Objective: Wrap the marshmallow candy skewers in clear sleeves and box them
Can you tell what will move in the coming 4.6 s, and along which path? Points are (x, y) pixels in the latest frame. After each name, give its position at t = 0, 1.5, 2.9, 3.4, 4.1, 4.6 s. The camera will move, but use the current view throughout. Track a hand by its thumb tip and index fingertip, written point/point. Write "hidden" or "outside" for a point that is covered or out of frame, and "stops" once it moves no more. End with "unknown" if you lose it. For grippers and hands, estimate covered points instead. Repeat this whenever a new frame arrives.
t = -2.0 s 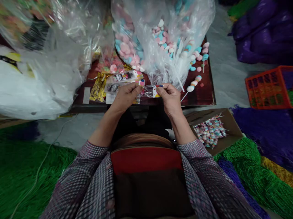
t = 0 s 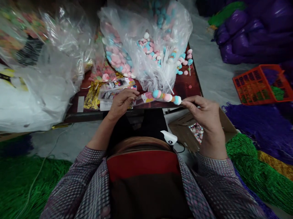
pastel marshmallow skewer: (167, 97) hidden (129, 79) (130, 76) (148, 103) (150, 103)
clear printed candy sleeve: (141, 99) (154, 103) (131, 80) (133, 78) (148, 104) (150, 103)
left hand: (134, 97)/(136, 101) (160, 109)/(158, 104) (144, 99)/(141, 104) (143, 92)/(150, 91) (143, 109)/(144, 112) (147, 104)/(143, 112)
right hand: (180, 102)/(180, 103) (157, 104)/(155, 106) (142, 104)/(141, 109) (137, 108)/(137, 114) (162, 77)/(153, 74) (159, 80)/(153, 76)

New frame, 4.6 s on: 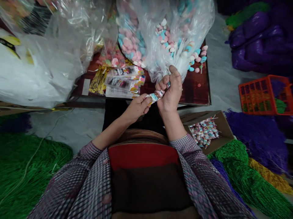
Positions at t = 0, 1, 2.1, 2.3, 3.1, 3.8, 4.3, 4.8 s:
pastel marshmallow skewer: (160, 93) (158, 93) (133, 76) (126, 74) (106, 72) (105, 69) (107, 72) (106, 73)
clear printed candy sleeve: (158, 94) (157, 94) (132, 78) (126, 75) (106, 73) (105, 70) (108, 74) (106, 74)
clear bag of gummy candies: (110, 47) (110, 47) (110, 47) (110, 47) (110, 47) (105, 44) (112, 49) (104, 40)
left hand: (155, 95)/(149, 103) (158, 104)/(152, 106) (132, 91)/(129, 95) unknown
right hand: (172, 70)/(166, 66) (169, 67)/(165, 67) (125, 71)/(127, 66) (128, 60)/(126, 63) (130, 64)/(130, 63) (97, 44)/(110, 41) (115, 44)/(115, 50) (106, 22)/(109, 31)

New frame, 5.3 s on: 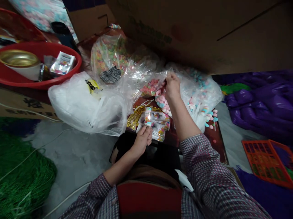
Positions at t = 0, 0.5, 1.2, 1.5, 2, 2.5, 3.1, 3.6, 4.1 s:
pastel marshmallow skewer: (148, 117) (150, 117) (148, 116) (146, 115) (145, 115) (146, 114) (145, 114) (160, 115) (170, 120)
clear printed candy sleeve: (148, 118) (150, 119) (148, 117) (146, 116) (145, 116) (146, 115) (145, 115) (159, 116) (169, 121)
clear bag of gummy candies: (151, 84) (148, 88) (143, 94) stops
gold twist tie: hidden hidden hidden hidden hidden hidden (156, 104) (160, 125) (167, 131)
left hand: (152, 126)/(151, 131) (154, 126)/(152, 132) (153, 126)/(150, 131) (151, 124)/(148, 129) (151, 122)/(149, 129) (149, 121)/(149, 128) (150, 120)/(149, 128) (161, 126)/(158, 130) (164, 125)/(163, 136)

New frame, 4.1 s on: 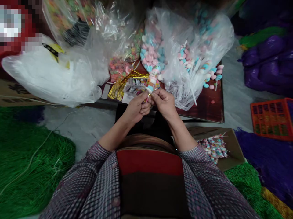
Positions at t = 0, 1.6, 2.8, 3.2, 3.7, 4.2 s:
pastel marshmallow skewer: (152, 80) (156, 79) (172, 124) (166, 95) (146, 108) (167, 99)
clear printed candy sleeve: (152, 82) (155, 80) (171, 123) (168, 95) (146, 109) (168, 98)
gold twist tie: (150, 94) (150, 92) (163, 113) (177, 88) (152, 118) (177, 99)
left hand: (148, 88)/(147, 100) (150, 95)/(151, 91) (152, 100)/(164, 106) (151, 90)/(161, 105) (125, 73)/(143, 71) (168, 104)/(166, 92)
right hand: (149, 92)/(151, 99) (151, 92)/(152, 94) (160, 111)/(156, 107) (173, 91)/(170, 94) (156, 114)/(154, 118) (174, 99)/(171, 99)

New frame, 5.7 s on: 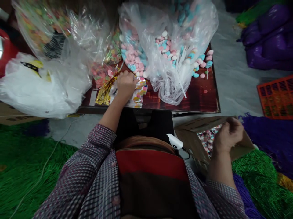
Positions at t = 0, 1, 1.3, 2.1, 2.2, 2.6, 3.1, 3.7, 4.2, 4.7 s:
clear printed candy sleeve: (136, 81) (136, 81) (135, 80) (147, 89) (148, 90) (155, 93) (161, 97) (161, 92) (159, 87) (151, 86)
pastel marshmallow skewer: (209, 59) (209, 59) (209, 59) (209, 59) (209, 59) (209, 59) (209, 59) (209, 59) (207, 59) (204, 79)
left hand: (139, 77)/(137, 79) (135, 77)/(133, 76) (131, 76)/(133, 77) (141, 78)/(146, 85) (143, 81)/(147, 90) (149, 94)/(144, 95) (158, 93)/(151, 98) (156, 88)/(148, 96) (155, 87)/(146, 95) (145, 86)/(137, 96)

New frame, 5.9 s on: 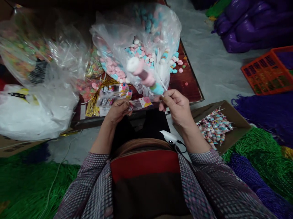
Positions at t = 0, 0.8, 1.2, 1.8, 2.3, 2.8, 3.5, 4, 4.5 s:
clear printed candy sleeve: (141, 103) (146, 103) (156, 102) (164, 101) (160, 99) (158, 98) (151, 99) (147, 100) (144, 98)
pastel marshmallow skewer: (147, 77) (149, 79) (157, 77) (168, 82) (182, 99) (180, 102) (172, 102) (176, 100) (169, 98)
left hand: (130, 103)/(131, 107) (138, 102)/(139, 103) (150, 100)/(150, 102) (156, 98)/(155, 101) (155, 95)/(151, 102) (151, 96)/(149, 99) (145, 95)/(143, 99) (139, 96)/(138, 100) (134, 94)/(137, 100)
right hand: (164, 95)/(163, 99) (165, 94)/(165, 99) (170, 95)/(169, 100) (186, 95)/(181, 100) (201, 107)/(198, 112) (200, 110)/(198, 113) (193, 107)/(191, 111) (192, 104)/(191, 109) (184, 101)/(185, 106)

